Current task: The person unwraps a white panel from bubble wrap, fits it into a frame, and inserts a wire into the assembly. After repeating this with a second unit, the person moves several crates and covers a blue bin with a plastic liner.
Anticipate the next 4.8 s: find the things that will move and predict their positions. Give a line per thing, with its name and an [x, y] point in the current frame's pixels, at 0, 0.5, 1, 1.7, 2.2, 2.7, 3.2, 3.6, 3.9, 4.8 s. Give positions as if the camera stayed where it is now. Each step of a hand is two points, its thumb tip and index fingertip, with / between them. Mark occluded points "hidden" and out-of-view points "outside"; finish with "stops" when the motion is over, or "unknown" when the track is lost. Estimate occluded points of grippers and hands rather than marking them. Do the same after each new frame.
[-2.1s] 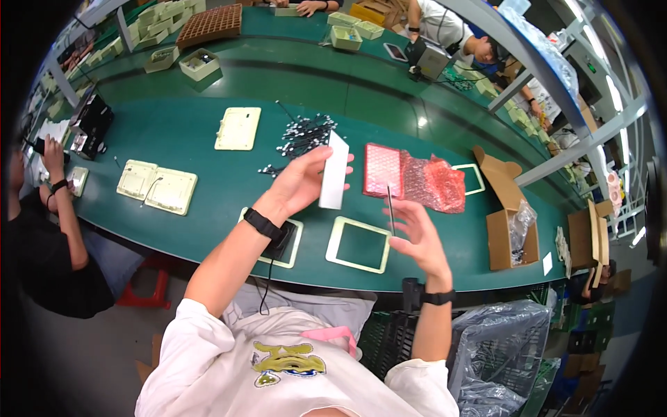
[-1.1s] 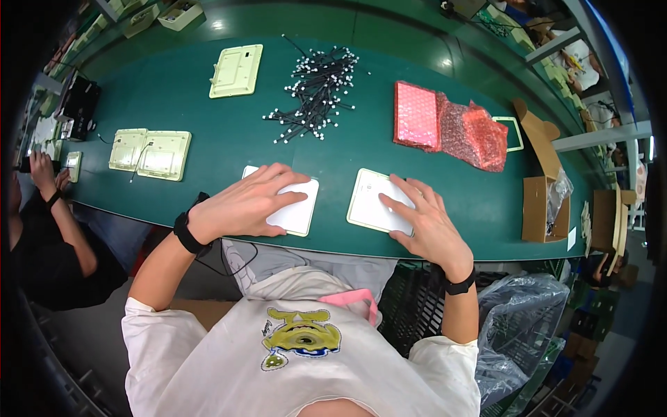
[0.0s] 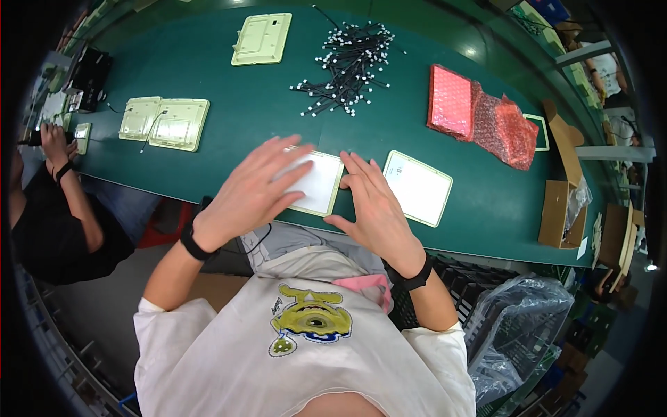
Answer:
white panel: [306, 181] [302, 179] [294, 178] stops
white panel: [418, 189] [418, 189] [418, 189] [404, 182] [410, 191] stops
pale green frame: [418, 189] [418, 189] [418, 189] [404, 182] [410, 191] stops
black wire with white connector: hidden hidden hidden hidden hidden hidden [325, 96] [321, 88] [316, 85] [294, 139]
black wire with white connector: hidden hidden hidden hidden hidden hidden [383, 64] [401, 131] [432, 158] [425, 175]
left hand: [294, 202]/[313, 170] [299, 203]/[297, 175] [301, 203]/[293, 169] [370, 206]/[386, 185] [342, 205]/[361, 184] [301, 95]/[305, 90] [312, 90]/[314, 90] [303, 89]/[312, 87] [301, 87]/[317, 81] [289, 130]/[301, 124]
right hand: [333, 217]/[346, 188] [330, 219]/[347, 192] [323, 219]/[336, 187] [405, 204]/[409, 171] [413, 190]/[415, 163] [346, 105]/[343, 99] [388, 61]/[387, 56] [428, 90]/[416, 73] [449, 143]/[439, 123] [416, 171]/[416, 169]

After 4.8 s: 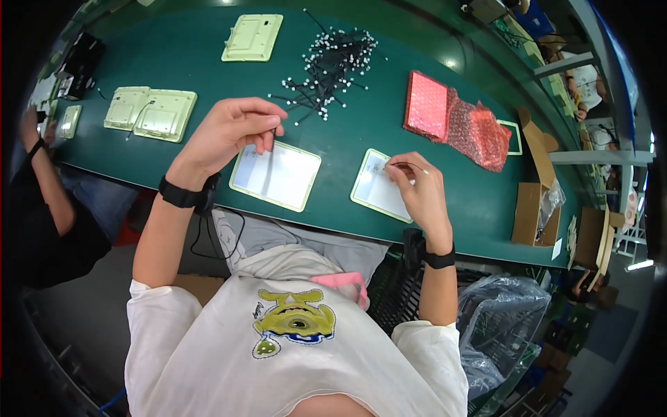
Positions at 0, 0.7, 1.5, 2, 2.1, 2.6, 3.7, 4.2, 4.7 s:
black wire with white connector: [274, 133] [269, 114] [240, 133] [248, 145] [249, 147] [251, 132] [250, 146] stops
black wire with white connector: [402, 169] [391, 178] [388, 180] [387, 176] [387, 176] [384, 171] [384, 176] stops
pale green back cover: [252, 38] hidden hidden hidden hidden hidden [255, 38] [252, 53] [241, 70]
left hand: [273, 120]/[285, 115] [261, 139]/[268, 137] [246, 151]/[242, 146] [248, 151]/[244, 146] [249, 152]/[246, 145] [244, 142]/[245, 136] [241, 42]/[234, 41] [247, 52]/[243, 43] [221, 69]/[208, 71]
right hand: [393, 166]/[393, 165] [384, 169]/[385, 164] [386, 168]/[383, 165] [386, 166]/[385, 162] [387, 166]/[386, 162] [391, 162]/[387, 157] [426, 182]/[427, 168] [342, 117]/[353, 97] [238, 104]/[259, 66]

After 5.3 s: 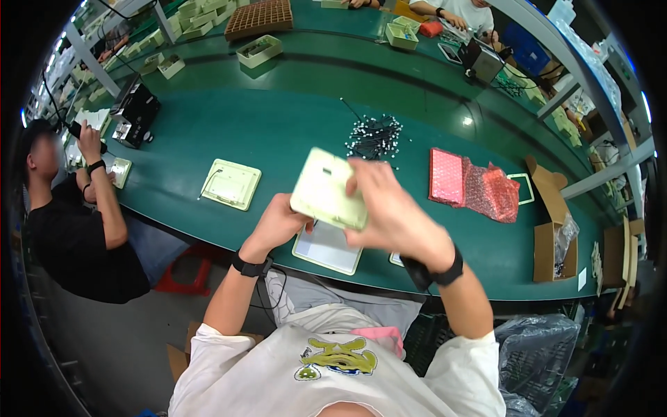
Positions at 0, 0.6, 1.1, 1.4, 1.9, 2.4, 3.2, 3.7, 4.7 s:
pale green frame: [327, 248] [327, 248] [323, 244] [325, 244] [320, 242] [280, 199] hidden hidden hidden
black wire with white connector: [314, 224] [326, 220] [334, 217] [334, 217] [334, 215] [292, 169] hidden hidden hidden
pale green back cover: [330, 190] [333, 227] [323, 240] [326, 242] [322, 240] [282, 197] [210, 158] stops
gray crate with plastic liner: [529, 363] [529, 363] [529, 363] [529, 363] [529, 363] [529, 363] [529, 363] [529, 363] [533, 348]
left hand: [317, 215]/[322, 209] [314, 216]/[322, 208] [301, 254]/[314, 218] [299, 259]/[315, 224] [296, 256]/[312, 222] [250, 213]/[248, 198] [378, 203]/[386, 176] [416, 233]/[439, 213] [380, 231]/[400, 197]
right hand: [351, 226]/[353, 184] [350, 259]/[353, 225] [340, 268]/[337, 239] [347, 272]/[342, 240] [349, 270]/[345, 238] [303, 225]/[301, 188] [386, 290]/[391, 282] [538, 395]/[540, 390] [497, 367]/[513, 357]

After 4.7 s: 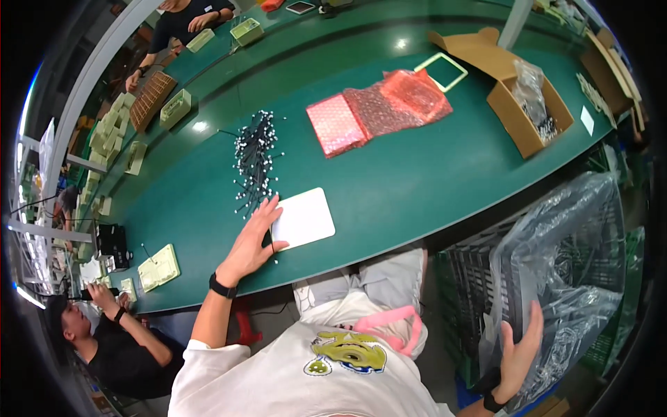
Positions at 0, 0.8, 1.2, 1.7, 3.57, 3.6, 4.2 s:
gray crate with plastic liner: [552, 281] [574, 274] [581, 258] [581, 295] outside outside outside
left hand: [284, 240]/[281, 201] [273, 227]/[275, 175] [253, 180]/[288, 160] [502, 229]/[492, 212] outside outside [463, 405]/[464, 404]
right hand: [508, 323]/[530, 301] [509, 319]/[523, 316] [526, 336]/[545, 332] [531, 369]/[530, 370] outside outside [359, 416]/[357, 416]

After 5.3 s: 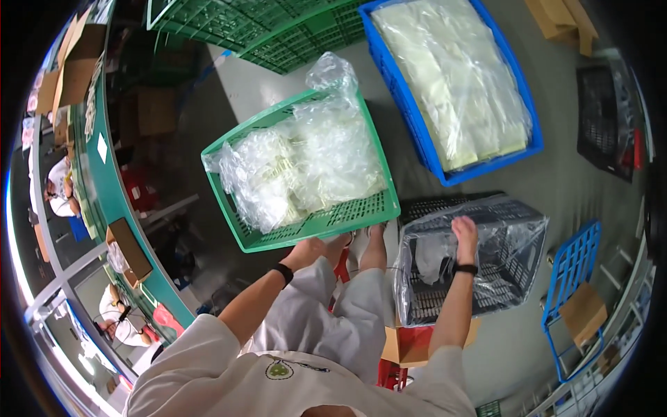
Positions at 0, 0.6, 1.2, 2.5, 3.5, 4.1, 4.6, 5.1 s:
green crate with bagged parts: [300, 169] [321, 160] [317, 157] [303, 174] [272, 175] stops
blue bin: [453, 83] [455, 94] [454, 87] [435, 86] [435, 86] [452, 65] [451, 68] [435, 52]
clear plastic bin liner: [453, 81] [455, 92] [454, 85] [438, 82] [438, 82] [454, 60] [455, 62] [436, 38]
left hand: [324, 253]/[323, 249] [351, 235]/[351, 234] [433, 169]/[422, 165] [296, 240]/[301, 239] [279, 184]/[282, 187] [398, 11]/[395, 8] [407, 11]/[399, 13] [398, 11]/[386, 10]
right hand: [461, 221]/[463, 216] [468, 170]/[475, 169] [462, 166]/[469, 166] [391, 169]/[400, 152] [405, 160]/[407, 157] [487, 178]/[485, 179] [491, 178]/[488, 183] [530, 188]/[529, 194]

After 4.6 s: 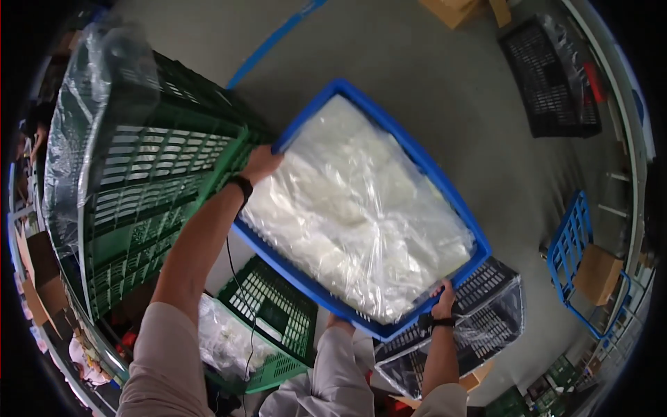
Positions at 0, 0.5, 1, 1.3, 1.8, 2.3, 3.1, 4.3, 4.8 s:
blue bin: [356, 211] [323, 214] [242, 298] [208, 326] [193, 314] [189, 326] [177, 323] stops
clear plastic bin liner: [356, 211] [317, 213] [229, 305] [198, 334] [187, 320] [182, 333] [183, 318] [172, 324] [168, 328]
left hand: [280, 153]/[275, 153] [261, 195]/[251, 191] [211, 329]/[215, 328] [226, 371]/[231, 368] [250, 367]/[251, 361] [248, 370]/[252, 367] [185, 298]/[184, 295] [174, 306]/[174, 302] [171, 305]/[168, 298]
right hand: [447, 278]/[445, 285] [487, 292]/[486, 301] [470, 233]/[475, 243] [245, 205]/[252, 208] [147, 219]/[149, 217] [141, 253]/[138, 250] [186, 299]/[184, 294] [179, 311]/[184, 309] [186, 326]/[188, 321]

